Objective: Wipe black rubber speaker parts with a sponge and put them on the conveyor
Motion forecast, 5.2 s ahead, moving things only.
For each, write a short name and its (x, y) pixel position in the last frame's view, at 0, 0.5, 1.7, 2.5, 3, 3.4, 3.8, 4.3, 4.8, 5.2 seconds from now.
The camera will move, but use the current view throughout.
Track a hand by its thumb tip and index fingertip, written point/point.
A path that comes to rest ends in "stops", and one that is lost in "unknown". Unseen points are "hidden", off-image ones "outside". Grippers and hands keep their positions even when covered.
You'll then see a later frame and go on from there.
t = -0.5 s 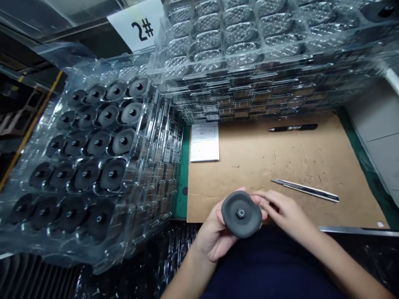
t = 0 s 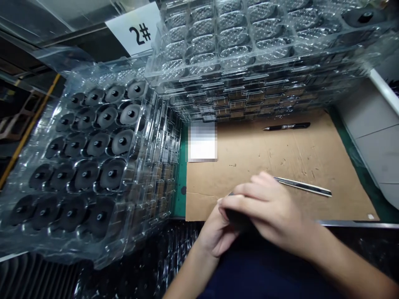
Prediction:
black rubber speaker disc: (238, 218) hidden (234, 198) (236, 210) (229, 194) (230, 193) (233, 192) (268, 195) (300, 175) (297, 176)
cream wedge sponge: (221, 201) (219, 206) hidden (248, 184) stops
right hand: (247, 207)/(226, 205) (242, 205)/(224, 202) (258, 214)/(239, 205) unknown

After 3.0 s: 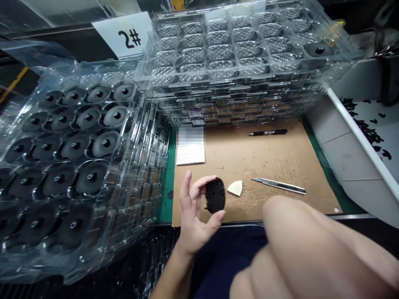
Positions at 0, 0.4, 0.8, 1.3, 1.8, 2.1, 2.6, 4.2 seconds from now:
black rubber speaker disc: (215, 195) (217, 194) (219, 193) (252, 195) (279, 176) (277, 178) (316, 53) (282, 52)

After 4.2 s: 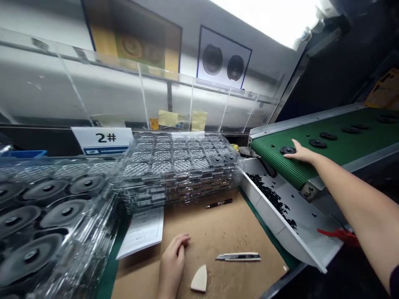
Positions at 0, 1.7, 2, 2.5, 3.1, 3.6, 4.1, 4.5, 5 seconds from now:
black rubber speaker disc: (288, 150) outside outside (175, 272) (177, 267) (178, 266) (178, 268) stops
cream wedge sponge: (199, 280) (199, 280) (199, 280) (199, 280) (198, 254) (188, 281) (185, 289) (182, 273) (180, 258)
left hand: (183, 243)/(190, 239) outside outside/(206, 298) (167, 280)/(164, 269) (175, 278)/(168, 270) (176, 279)/(170, 270) (177, 279)/(170, 270) (177, 280)/(170, 269) (176, 283)/(169, 268)
right hand: (285, 144)/(288, 139) outside outside (231, 245)/(228, 237) (198, 261)/(193, 258) (191, 273)/(184, 272) (191, 273)/(182, 273) (183, 265)/(173, 267) (190, 255)/(182, 252)

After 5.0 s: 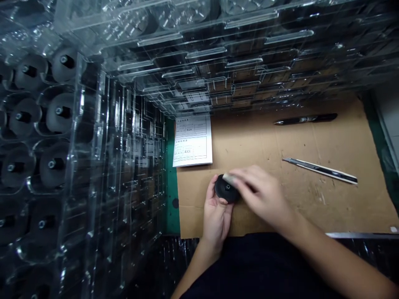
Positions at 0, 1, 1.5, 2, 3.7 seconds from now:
black rubber speaker disc: (227, 189) (263, 276) outside outside (282, 289)
cream wedge sponge: (229, 179) outside outside hidden (301, 290)
left hand: (224, 196)/(216, 178) outside/(250, 230) outside/(273, 249) unknown
right hand: (243, 181)/(232, 174) outside outside outside (332, 285)/(295, 279)

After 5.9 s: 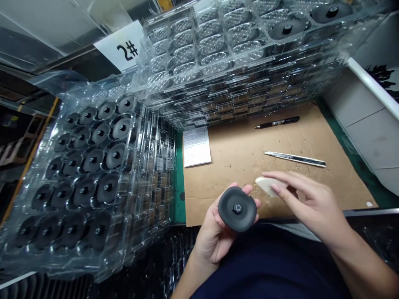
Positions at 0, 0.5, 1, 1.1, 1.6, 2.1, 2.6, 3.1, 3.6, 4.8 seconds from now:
black rubber speaker disc: (237, 209) (235, 206) (234, 202) (233, 201) (230, 201) (217, 206) (233, 202) (239, 203) (241, 208) (234, 227)
cream wedge sponge: (269, 185) (227, 194) (217, 194) (226, 184) (263, 188) (219, 256) (220, 215) (243, 187) (236, 182) hidden
left hand: (224, 216)/(237, 187) (228, 214)/(227, 185) unknown
right hand: (270, 192)/(259, 181) (248, 199)/(228, 196) (244, 197)/(225, 190) (250, 194)/(233, 188) (263, 195)/(252, 179) (244, 254)/(224, 249) (238, 227)/(219, 215) (261, 200)/(244, 190) (254, 185)/(235, 185) (241, 210)/(222, 206)

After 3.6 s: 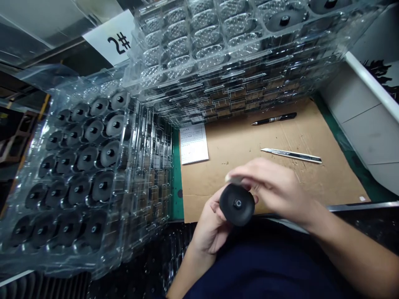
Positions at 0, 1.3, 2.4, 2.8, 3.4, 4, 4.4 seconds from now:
black rubber speaker disc: (237, 204) (231, 223) (223, 201) (219, 200) (207, 193) stops
cream wedge sponge: (232, 179) hidden (243, 179) stops
silver utility knife: (292, 154) (292, 154) (292, 154) (291, 156) (254, 198) stops
left hand: (230, 210)/(238, 189) (224, 212)/(236, 199) (233, 216)/(207, 184) (235, 211)/(195, 185) (225, 198)/(184, 185) stops
right hand: (250, 182)/(232, 181) (237, 206)/(218, 202) (268, 177)/(261, 172) (280, 154)/(280, 151) (254, 203)/(246, 193) stops

